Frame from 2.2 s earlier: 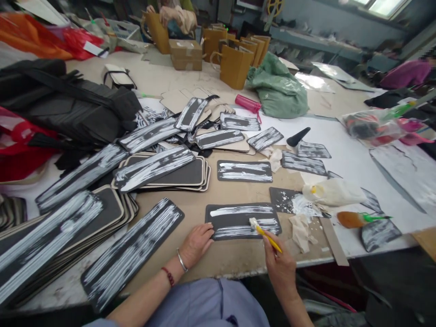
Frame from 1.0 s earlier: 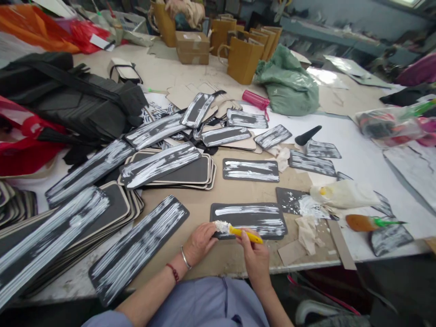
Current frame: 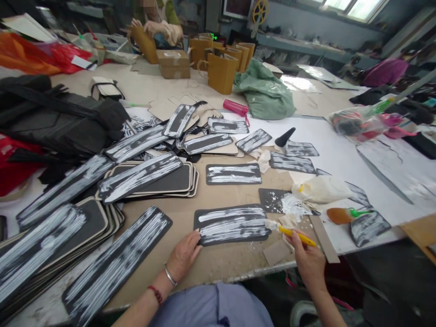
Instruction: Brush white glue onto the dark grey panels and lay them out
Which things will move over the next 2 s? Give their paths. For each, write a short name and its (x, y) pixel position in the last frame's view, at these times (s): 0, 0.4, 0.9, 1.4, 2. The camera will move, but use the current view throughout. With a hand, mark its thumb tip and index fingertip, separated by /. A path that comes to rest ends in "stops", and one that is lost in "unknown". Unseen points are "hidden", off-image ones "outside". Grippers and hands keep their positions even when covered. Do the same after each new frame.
yellow-handled glue brush: (291, 233) (256, 225) (242, 229) stops
right hand: (298, 236)/(295, 233) (260, 226)/(258, 223) (246, 226)/(244, 226) stops

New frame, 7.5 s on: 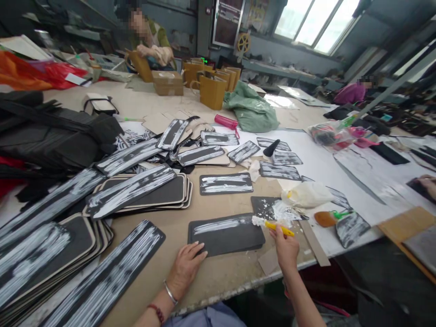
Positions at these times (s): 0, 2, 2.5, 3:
yellow-handled glue brush: hidden (277, 227) (223, 227) hidden

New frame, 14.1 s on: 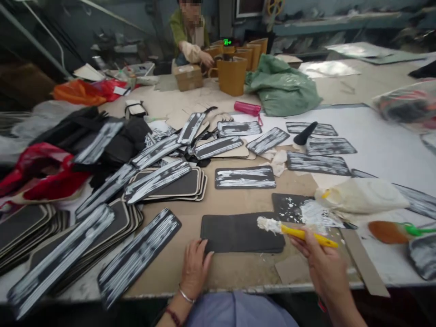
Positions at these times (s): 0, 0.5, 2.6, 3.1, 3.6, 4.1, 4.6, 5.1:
yellow-handled glue brush: (296, 233) (227, 225) hidden (223, 227) (282, 226) (269, 242) (252, 263) (223, 258)
left hand: (209, 251)/(208, 241) (207, 252)/(213, 246) (207, 253)/(213, 246) (206, 252)/(212, 247) (205, 251)/(213, 247) (205, 252)/(213, 247) (203, 251)/(212, 244) (195, 244)/(207, 237)
right hand: (308, 233)/(302, 230) (231, 221)/(232, 222) unknown

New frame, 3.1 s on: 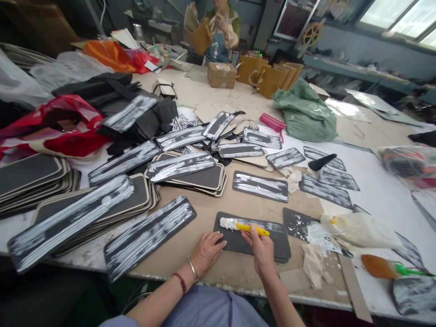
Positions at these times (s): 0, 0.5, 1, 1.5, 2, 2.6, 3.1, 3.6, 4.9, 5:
yellow-handled glue brush: (245, 227) (298, 240) (287, 252) (273, 267) (243, 256) (312, 268) (303, 251) (257, 240) (265, 246) (257, 244)
left hand: (220, 248)/(227, 244) (220, 246)/(227, 244) (220, 247)/(227, 244) (218, 245)/(227, 241) (210, 238)/(223, 233) (218, 248)/(225, 243) (218, 246)/(224, 243) (218, 245)/(223, 244) stops
right hand: (252, 226)/(249, 226) (300, 239)/(295, 239) unknown

